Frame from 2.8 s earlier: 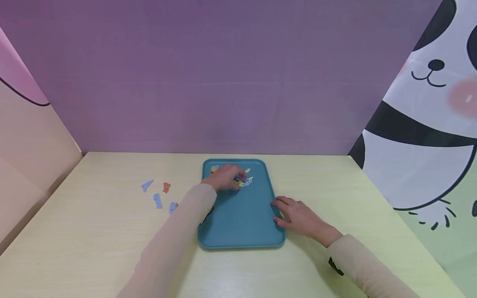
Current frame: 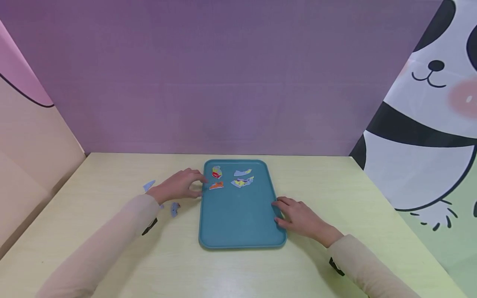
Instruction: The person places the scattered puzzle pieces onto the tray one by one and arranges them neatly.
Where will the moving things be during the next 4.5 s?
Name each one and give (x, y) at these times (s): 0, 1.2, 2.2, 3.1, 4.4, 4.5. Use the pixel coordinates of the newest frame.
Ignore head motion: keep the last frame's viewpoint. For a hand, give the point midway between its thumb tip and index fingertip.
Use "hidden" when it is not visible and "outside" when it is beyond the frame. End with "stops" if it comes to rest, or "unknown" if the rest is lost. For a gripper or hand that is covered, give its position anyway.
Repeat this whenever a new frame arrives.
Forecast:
blue puzzle piece with dark spot: (175, 209) (175, 209) (174, 210) (176, 206) (199, 198) (203, 198)
left hand: (215, 188) (192, 203) (189, 210) (191, 207) (212, 198) (215, 198)

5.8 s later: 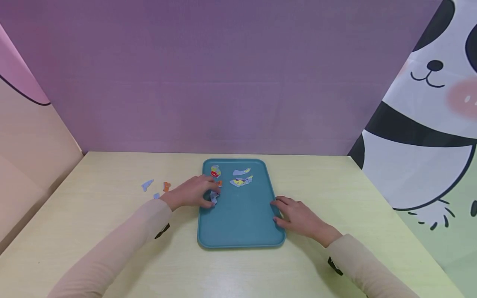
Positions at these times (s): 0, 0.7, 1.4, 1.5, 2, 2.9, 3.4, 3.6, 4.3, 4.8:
left hand: (227, 198) (227, 199) (222, 197) (219, 196) (204, 190) (183, 185) stops

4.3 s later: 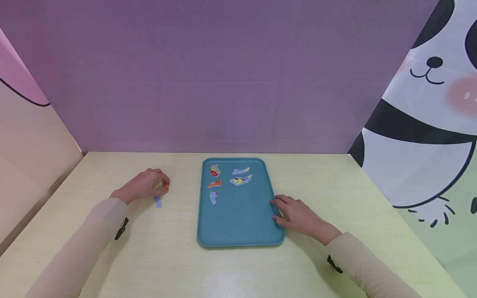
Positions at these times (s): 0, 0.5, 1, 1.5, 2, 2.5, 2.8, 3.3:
small orange puzzle piece: (166, 187) (166, 188) (166, 188) (170, 186) (179, 186) (191, 187) (200, 189) hidden
left hand: (179, 188) (181, 188) (180, 189) (184, 187) (193, 188) (205, 188) (213, 190) unknown

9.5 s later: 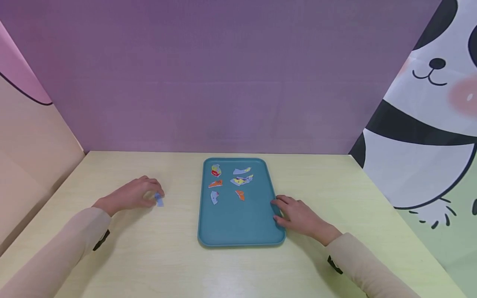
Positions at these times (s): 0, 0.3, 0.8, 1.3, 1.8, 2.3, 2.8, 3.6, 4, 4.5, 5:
plain light blue oblong puzzle piece: (159, 199) (161, 200) (162, 200) (161, 200) (161, 200) (163, 199) (170, 199) (195, 204) (209, 208) (219, 209) (223, 212)
left hand: (171, 198) (172, 198) (173, 199) (172, 200) (172, 200) (174, 200) (181, 198) (204, 203) (217, 206) (226, 207) (230, 209)

